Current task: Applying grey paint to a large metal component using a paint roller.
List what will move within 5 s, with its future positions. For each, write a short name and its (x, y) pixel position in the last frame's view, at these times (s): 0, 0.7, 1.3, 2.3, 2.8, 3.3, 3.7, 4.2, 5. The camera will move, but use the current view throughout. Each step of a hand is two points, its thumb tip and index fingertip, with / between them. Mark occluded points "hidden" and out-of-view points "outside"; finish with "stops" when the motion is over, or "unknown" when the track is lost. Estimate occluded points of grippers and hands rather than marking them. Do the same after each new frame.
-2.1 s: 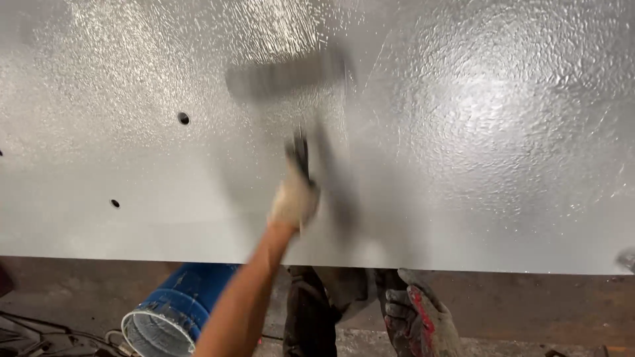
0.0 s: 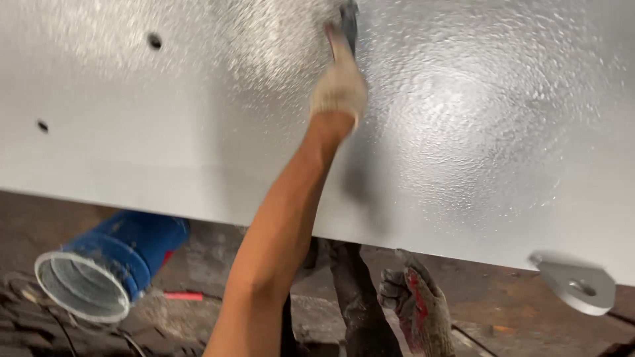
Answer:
large paint roller with black handle: (348, 20) (345, 203) (321, 236) (129, 251) (80, 274) (121, 253) (71, 283) (90, 287) (79, 299)
left hand: (338, 66)/(323, 66) (351, 304)/(355, 294) (194, 319)/(201, 299) outside outside outside outside (159, 330)/(172, 319) (229, 283)/(243, 284)
right hand: (414, 271)/(400, 254) (370, 264)/(368, 256) (340, 305)/(352, 306) (128, 251)/(132, 245) (80, 280)/(89, 270) (127, 254)/(127, 250) (69, 289)/(80, 279) (102, 313)/(113, 292) (123, 299)/(135, 287)

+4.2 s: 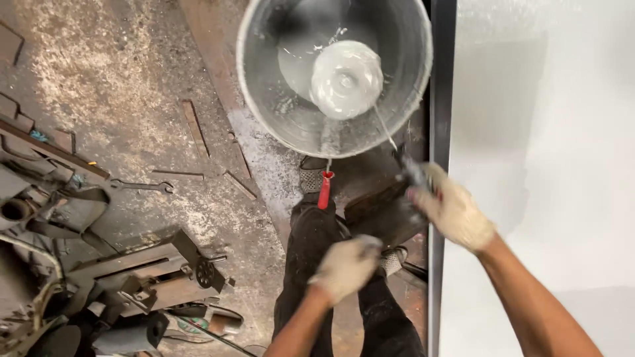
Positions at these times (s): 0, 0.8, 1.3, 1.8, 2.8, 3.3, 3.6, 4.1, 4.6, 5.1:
large paint roller with black handle: (359, 99) (352, 101) (361, 90) (306, 101) (355, 112) (418, 138) (467, 209) (480, 299) (527, 157) (538, 116)
left hand: (376, 252)/(377, 247) (409, 258)/(403, 263) (408, 254)/(401, 259) (408, 255)/(402, 257) (409, 251)/(406, 257) (393, 256)/(388, 257) (407, 290)/(399, 293) (398, 296)/(387, 295) (410, 280)/(398, 284) (414, 281)/(403, 285)
right hand: (407, 196)/(406, 172) (401, 190)/(406, 187) (399, 177)/(407, 173) (401, 201)/(399, 181) (402, 184)/(413, 163) (429, 234)/(437, 207) (481, 295)/(480, 276) outside/(489, 349) (517, 213)/(513, 212) (525, 127)/(527, 134)

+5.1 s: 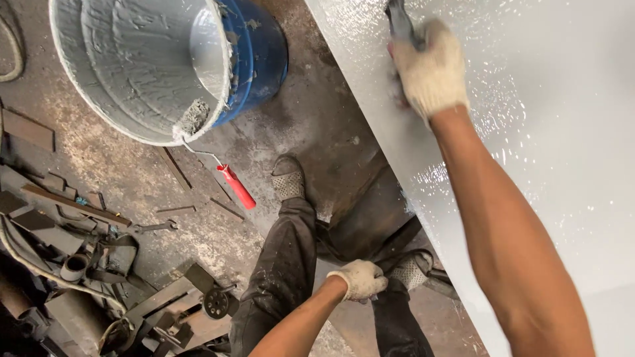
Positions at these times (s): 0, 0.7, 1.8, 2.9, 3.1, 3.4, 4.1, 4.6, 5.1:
large paint roller with black handle: (400, 20) (398, 40) (410, 94) (492, 300) (483, 217) (437, 42) (550, 330) (560, 99) outside
left hand: (384, 283)/(376, 291) (380, 283)/(371, 288) (364, 294)/(357, 295) (366, 318)/(350, 319) (344, 304)/(332, 300) (365, 305)/(344, 303) (407, 353)/(383, 353) (398, 318)/(375, 322) (388, 258)/(371, 273)
right hand: (390, 40)/(405, 48) (396, 63)/(416, 70) (401, 108)/(415, 112) outside (492, 301)/(492, 294) (485, 101)/(495, 108) outside (561, 196)/(562, 192) (502, 58)/(513, 57)

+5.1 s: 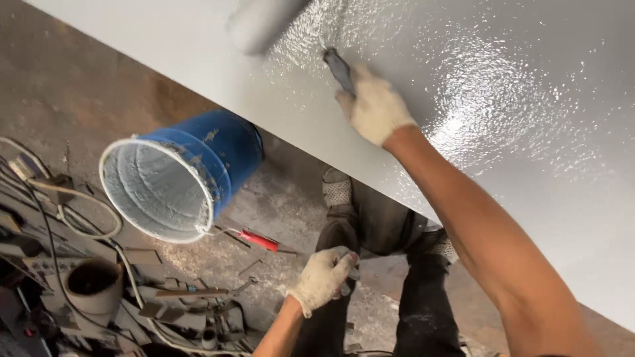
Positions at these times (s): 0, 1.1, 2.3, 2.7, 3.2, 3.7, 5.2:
large paint roller with black handle: (293, 25) (350, 44) (419, 176) (315, 123) (345, 128) (549, 248) (502, 232)
left hand: (354, 256)/(351, 271) (280, 239)/(294, 227) (242, 244)/(240, 265) (251, 242)/(257, 264) (252, 243)/(268, 246) (289, 242)/(301, 247) (417, 269)/(411, 271)
right hand: (342, 94)/(356, 83) (339, 56)/(335, 69) (446, 249)/(449, 239) (355, 181)/(371, 179) (405, 181)/(413, 170) (617, 336)/(624, 329) (481, 295)/(487, 292)

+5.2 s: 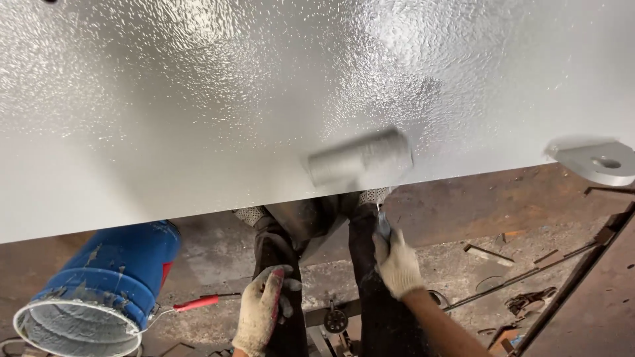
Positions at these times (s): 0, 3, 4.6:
large paint roller with black handle: (365, 171) (263, 42) hidden
left hand: (276, 271)/(288, 269) (270, 307)/(273, 297) (191, 295)/(206, 291)
right hand: (378, 236)/(388, 226) (283, 133)/(289, 131) outside

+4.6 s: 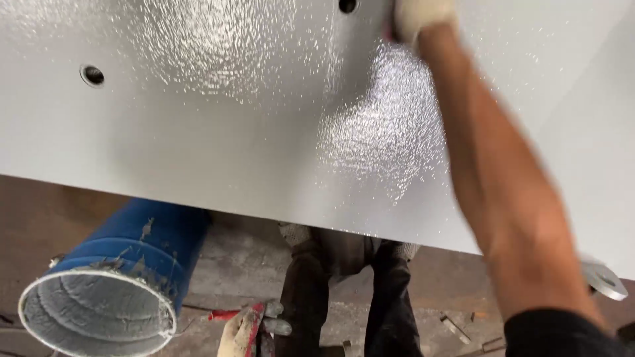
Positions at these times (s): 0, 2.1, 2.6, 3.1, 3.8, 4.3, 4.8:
large paint roller with black handle: hidden hidden hidden hidden (279, 178) (293, 190) (308, 202)
blue paint bucket: (114, 283) (114, 283) (106, 306) outside outside outside outside
left hand: (248, 308)/(259, 307) (161, 340)/(175, 321) outside/(132, 341) outside outside outside outside

